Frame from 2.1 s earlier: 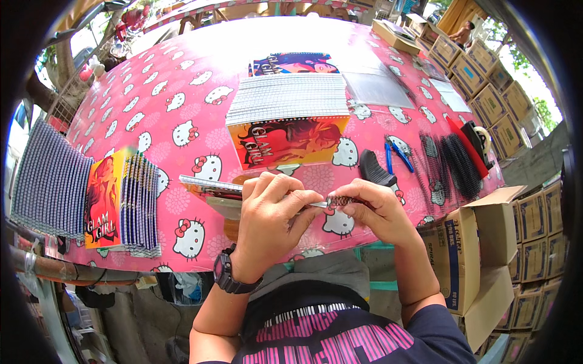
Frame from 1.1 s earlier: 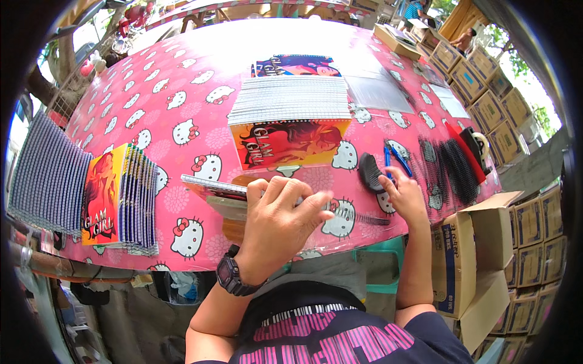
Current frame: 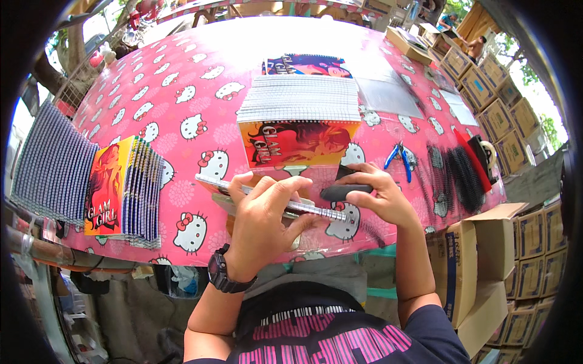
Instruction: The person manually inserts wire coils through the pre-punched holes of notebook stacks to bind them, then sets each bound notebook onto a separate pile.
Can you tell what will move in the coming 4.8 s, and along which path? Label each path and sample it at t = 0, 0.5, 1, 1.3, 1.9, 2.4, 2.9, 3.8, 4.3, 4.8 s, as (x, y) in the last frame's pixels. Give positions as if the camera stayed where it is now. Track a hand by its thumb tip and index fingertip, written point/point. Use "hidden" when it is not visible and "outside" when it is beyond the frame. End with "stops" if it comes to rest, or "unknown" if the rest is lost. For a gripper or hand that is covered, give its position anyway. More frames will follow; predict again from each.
orange Glam Girl notebook: (290, 207) (279, 205) (261, 199) (268, 201) (278, 207) (277, 211) (279, 219) (111, 194) (98, 193) (110, 185)
black wire coil: (366, 229) (368, 223) (344, 209) (318, 208) (299, 206) (294, 206) (291, 206) (116, 167) hidden hidden
black rubber pad: (344, 190) (327, 183) (312, 183) (292, 186) (284, 177) (252, 180) (269, 175) stops
orange Glam Girl notebook: (299, 144) (299, 144) (299, 144) (299, 144) (299, 144) (299, 144) (299, 144) (299, 144) (286, 144) (270, 153)
left hand: (314, 220)/(307, 184) (295, 213)/(286, 173) (259, 192)/(209, 154) (234, 184)/(213, 157) (229, 195)/(221, 175) (230, 196)/(223, 175) (281, 209)/(268, 196) (48, 139)/(67, 140) (144, 134)/(138, 126) (228, 161)/(214, 126)
right hand: (363, 206)/(340, 192) (353, 201)/(332, 184) (331, 191)/(308, 184) (304, 180)/(295, 175) (310, 177)/(283, 181) (262, 182)/(254, 177) (287, 231)/(277, 193) (376, 143)/(380, 115) (322, 132)/(320, 112) (346, 143)/(360, 130)

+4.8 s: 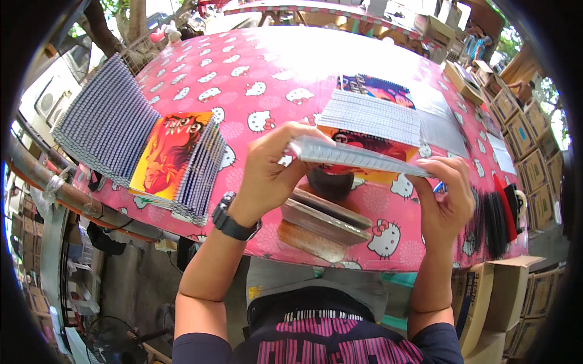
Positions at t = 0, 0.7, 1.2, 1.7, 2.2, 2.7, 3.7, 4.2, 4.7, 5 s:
black rubber pad: (331, 183) (331, 183) (331, 183) (331, 183) (331, 183) (331, 183) (372, 198) (390, 212) (395, 202) (365, 201)
orange Glam Girl notebook: (360, 161) (317, 212) (322, 212) (323, 204) (328, 204) (330, 205) (315, 197) (346, 215) (335, 211) (328, 211)
black wire coil: hidden hidden (465, 207) (421, 221) (410, 235) (394, 241) (409, 237) (408, 255) (410, 236) (397, 246)
left hand: (317, 158)/(314, 124) (272, 191)/(276, 180) (264, 177)/(270, 174) (379, 245)/(370, 209) (382, 233)/(383, 210) (381, 241)/(387, 220) (384, 231)/(383, 223) (361, 231)/(362, 185) (348, 223)/(348, 179) (341, 219)/(333, 176)
right hand: (415, 168)/(430, 160) (371, 241)/(372, 230) (457, 213)/(460, 212) (424, 225)/(425, 206) (402, 238)/(402, 226) (401, 236)/(392, 223) (360, 234)/(360, 210) (391, 223)/(390, 213) (392, 216)/(383, 200) (382, 204)/(366, 188)

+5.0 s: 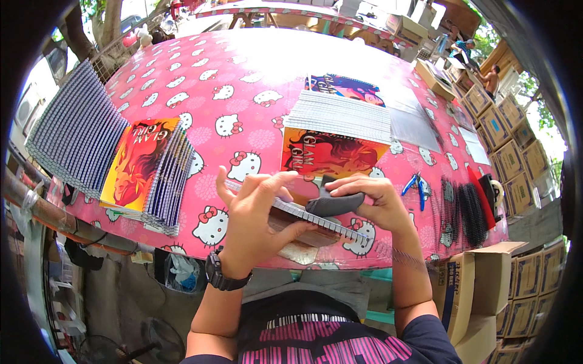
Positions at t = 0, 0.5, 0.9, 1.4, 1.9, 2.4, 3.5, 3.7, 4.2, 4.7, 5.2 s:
black rubber pad: (334, 202) (347, 216) (346, 216) (315, 184) (297, 177) (298, 168) hidden hidden hidden hidden (292, 189)
orange Glam Girl notebook: (296, 216) (304, 214) (295, 211) (300, 205) (305, 209) (308, 212) (339, 239) (339, 240) (335, 226) (315, 196) (136, 165)
black wire coil: (372, 244) (375, 241) (369, 237) (344, 215) (332, 215) (317, 213) (348, 231) (343, 237) (327, 214) (311, 185) (166, 168)
left hand: (311, 222)/(299, 179) (309, 222)/(294, 204) (308, 221)/(295, 191) (268, 201)/(234, 164) (248, 190)/(238, 168) (246, 188)/(244, 170) (332, 238)/(325, 232) (332, 240)/(325, 234) (325, 221)/(320, 211) (259, 188)/(267, 177) (99, 188)/(93, 190)
right hand: (352, 203)/(334, 188) (377, 216)/(343, 212) (345, 203)/(332, 197) (324, 182)/(319, 183) (308, 177)/(301, 175) (301, 165)/(286, 171) (331, 245)/(345, 211) (329, 254)/(336, 223) (331, 222)/(319, 205) (354, 188)/(362, 153) (370, 143)/(371, 131)

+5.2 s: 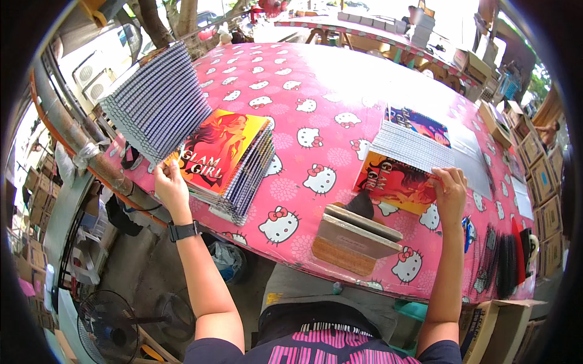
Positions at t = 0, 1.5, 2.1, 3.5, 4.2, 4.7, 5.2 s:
orange Glam Girl notebook: (397, 183) (358, 226) (365, 228) (341, 215) (343, 214) (339, 213) (339, 219)
black wire coil: hidden hidden (490, 241) (428, 259) (417, 264) stops
left hand: (173, 161)/(164, 161) (311, 195)/(301, 178) (316, 186)/(318, 171) (400, 259)/(403, 254) (401, 257)/(404, 253) (400, 254)/(403, 248) (397, 263)/(411, 242)
right hand: (434, 181)/(437, 170) (397, 256)/(400, 246) (489, 243)/(493, 228) (420, 263)/(417, 251) (419, 270)/(417, 259) (410, 265)/(414, 250) (412, 260)/(415, 235)

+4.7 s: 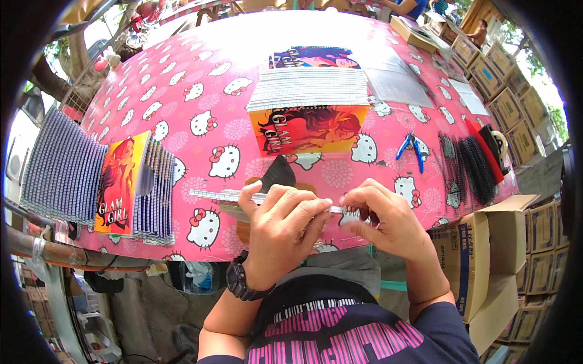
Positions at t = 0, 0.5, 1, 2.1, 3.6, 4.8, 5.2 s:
black rubber pad: (278, 174) (278, 174) (270, 179) (322, 178) (336, 202) (283, 173) (263, 179)
orange Glam Girl notebook: (239, 197) (239, 205) (247, 198) (253, 197) (284, 205) (268, 202) (273, 204)
black wire coil: (355, 215) (356, 218) (369, 220) (380, 218) (376, 223) (348, 207) (323, 211)
left hand: (328, 215)/(326, 208) (330, 225)/(332, 198) (339, 218)/(341, 198) (337, 214)/(336, 202) (308, 215)/(297, 186) (245, 201)/(202, 169) (227, 194)/(215, 172)
right hand: (346, 223)/(344, 203) (346, 216)/(334, 188) (294, 197)/(277, 181) (322, 210)/(317, 185) (378, 190)/(347, 190) (302, 177)/(297, 172) (293, 172)/(284, 173)

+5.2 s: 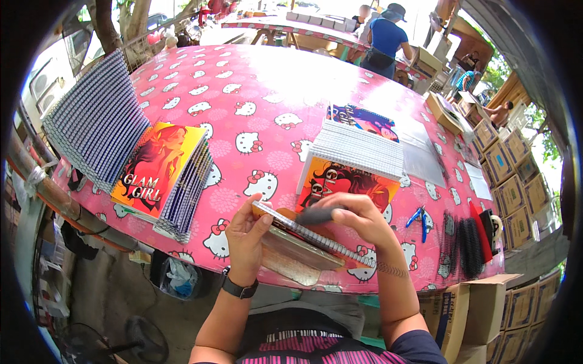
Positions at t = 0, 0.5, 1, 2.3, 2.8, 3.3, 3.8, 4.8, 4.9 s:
black rubber pad: (317, 216) (305, 203) (309, 215) hidden (318, 217) stops
orange Glam Girl notebook: (310, 238) (314, 238) (316, 240) (358, 255) (135, 157) (138, 158) (145, 168) stops
black wire coil: (351, 254) (331, 239) (327, 237) (359, 240) hidden hidden hidden hidden hidden
orange Glam Girl notebook: (349, 185) (349, 185) (349, 185) (349, 185) (349, 185) (348, 185) (325, 184) (347, 176) (345, 176)
left hand: (268, 217)/(260, 194) (265, 212)/(264, 193) (269, 212)/(269, 194) (323, 229)/(319, 217) (202, 123)/(198, 114) (207, 143)/(191, 125) (308, 189)/(307, 154) (298, 180)/(292, 155) (301, 178)/(294, 151)
right hand: (338, 217)/(325, 215) (320, 207)/(309, 204) (321, 215)/(316, 203) (384, 255)/(405, 208) (394, 210)/(405, 194) (357, 172)/(359, 151) (351, 186)/(353, 175) (353, 168)/(360, 153) (357, 167)/(364, 156)

